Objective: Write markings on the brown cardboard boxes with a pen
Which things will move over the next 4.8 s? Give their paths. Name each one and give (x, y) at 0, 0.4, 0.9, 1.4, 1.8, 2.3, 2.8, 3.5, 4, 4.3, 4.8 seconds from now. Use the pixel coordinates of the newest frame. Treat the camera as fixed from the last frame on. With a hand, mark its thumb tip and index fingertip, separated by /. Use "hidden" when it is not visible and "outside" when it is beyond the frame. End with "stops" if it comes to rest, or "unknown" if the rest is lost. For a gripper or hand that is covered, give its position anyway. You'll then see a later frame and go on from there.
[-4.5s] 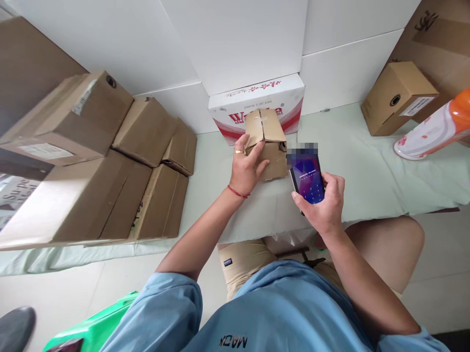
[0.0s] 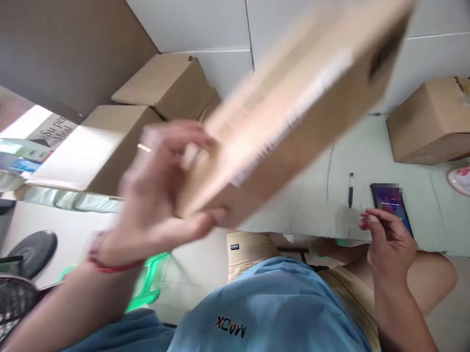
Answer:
long narrow brown cardboard box with white label: hidden (303, 208) (284, 199) (297, 218) (299, 221) (304, 217) (301, 234) (294, 224) (282, 217) (276, 203) (277, 200)
right hand: (372, 215)/(368, 210) (342, 220)/(334, 209) (339, 222)/(329, 213) (330, 214)/(322, 208) (341, 217)/(333, 208) (343, 219)/(331, 209) (355, 250)/(339, 236) (348, 239)/(338, 217) (317, 236)/(328, 196) (341, 210)/(339, 191) (347, 196)/(351, 197)

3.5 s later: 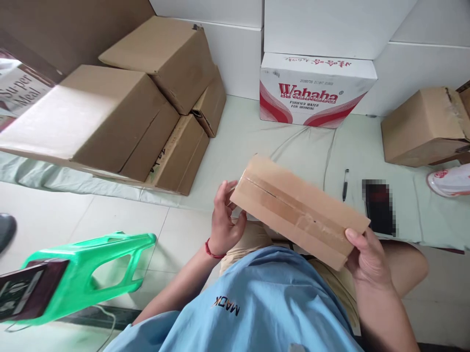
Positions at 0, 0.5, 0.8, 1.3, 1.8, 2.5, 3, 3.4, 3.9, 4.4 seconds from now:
long narrow brown cardboard box with white label: (298, 210) (283, 205) (279, 190) stops
black pen with clear barrel: (345, 185) (345, 185) (345, 185) (351, 180) (364, 192) (359, 193) (365, 192) (367, 194) (360, 194) (355, 192)
right hand: (345, 227)/(335, 208) (315, 225)/(328, 187) (336, 202)/(335, 185) (341, 191)/(345, 192) (332, 185)/(332, 186) (333, 184)/(332, 188) (339, 187)/(337, 189) (340, 191)/(338, 192) (330, 190)/(328, 193) (326, 185)/(324, 189)

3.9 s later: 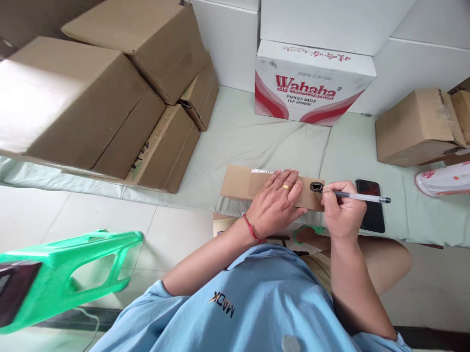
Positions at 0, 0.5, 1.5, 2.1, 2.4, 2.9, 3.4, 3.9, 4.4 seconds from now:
long narrow brown cardboard box with white label: (272, 188) (272, 187) (271, 187) (272, 188) (274, 186) (283, 178) (286, 174) (269, 167) (265, 164)
black smartphone: (371, 205) (371, 205) (369, 202) (367, 207) (371, 219) (359, 214) (348, 211) (346, 208) (335, 193)
black pen with clear barrel: (356, 196) (351, 193) (330, 195) stops
left hand: (305, 210)/(302, 184) (306, 210)/(302, 185) (301, 208)/(302, 193) (284, 203)/(289, 180) (259, 201)/(259, 169) (261, 193)/(272, 173) (267, 193)/(276, 167) (271, 187)/(270, 155) (284, 177)/(287, 150)
right hand: (326, 190)/(324, 193) (322, 185)/(320, 188) (356, 207)/(386, 204) (350, 216)/(374, 218) (356, 229)/(376, 226) (338, 232)/(367, 216) (322, 228)/(357, 212) (323, 226)/(359, 209) (311, 212)/(350, 192)

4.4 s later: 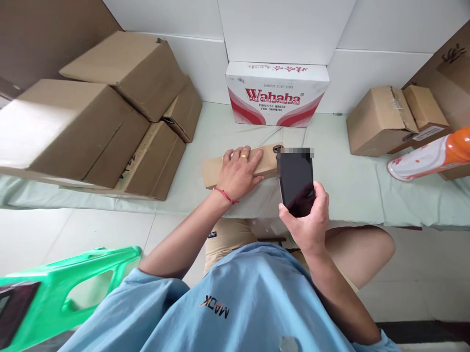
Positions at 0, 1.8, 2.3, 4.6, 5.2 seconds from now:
long narrow brown cardboard box with white label: (244, 166) (254, 184) (285, 186) (340, 131) (340, 131)
plain wide brown cardboard box: (72, 132) (72, 132) (72, 132) hidden (263, 181)
black smartphone: (297, 182) (344, 196) (336, 197) stops
left hand: (260, 175)/(260, 151) (250, 199)/(263, 176) (267, 205)/(288, 206) unknown
right hand: (282, 203)/(311, 180) (328, 203)/(354, 198) (328, 197)/(314, 194) (316, 202)/(321, 203) (297, 203)/(298, 194)

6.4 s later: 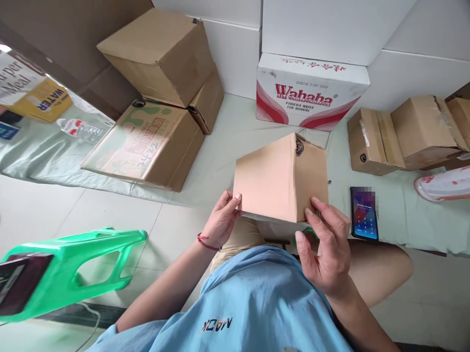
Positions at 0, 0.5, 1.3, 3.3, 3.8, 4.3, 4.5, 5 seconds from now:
plain wide brown cardboard box: (281, 179) (297, 177) (307, 189) (305, 186) (294, 202) (310, 170) (298, 158) (281, 158)
left hand: (243, 194)/(236, 202) (250, 202)/(238, 192) (235, 203)/(238, 182) (252, 215)/(250, 199) (244, 218)/(249, 212) (257, 195)/(256, 186) (252, 193)/(244, 181) (297, 203)/(305, 161)
right hand: (301, 234)/(310, 211) (364, 218)/(331, 212) (331, 220)/(336, 215) unknown

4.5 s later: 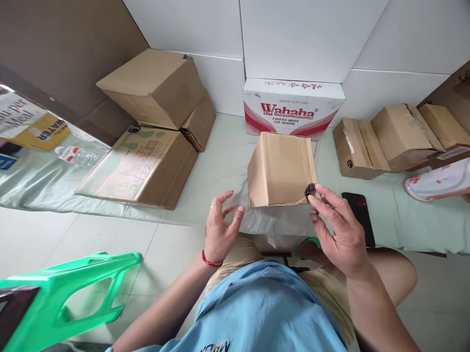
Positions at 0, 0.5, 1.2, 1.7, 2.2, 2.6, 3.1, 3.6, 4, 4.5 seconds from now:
plain wide brown cardboard box: (282, 170) (265, 171) (271, 187) (272, 190) (272, 190) (272, 190) (272, 190) (272, 190) (271, 190) (263, 172)
black pen with clear barrel: hidden (317, 204) (359, 210) (364, 236) (356, 257) (350, 260) (355, 265) (363, 240) (378, 241) (362, 208)
left hand: (243, 207)/(235, 195) (284, 214)/(288, 173) (267, 222)/(290, 197) (270, 222)/(291, 200) (270, 222)/(291, 201) (272, 222)/(291, 202) (272, 222)/(291, 201) (270, 220)/(291, 198) (270, 221)/(290, 199) (262, 209)/(272, 191)
right hand: (316, 214)/(310, 197) (329, 210)/(324, 199) (336, 204)/(340, 208) (314, 218)/(314, 213) (306, 219)/(307, 216) (306, 223)/(306, 219) (302, 228)/(303, 224) (318, 219)/(313, 224) (324, 213)/(323, 214) (342, 204)/(344, 211)

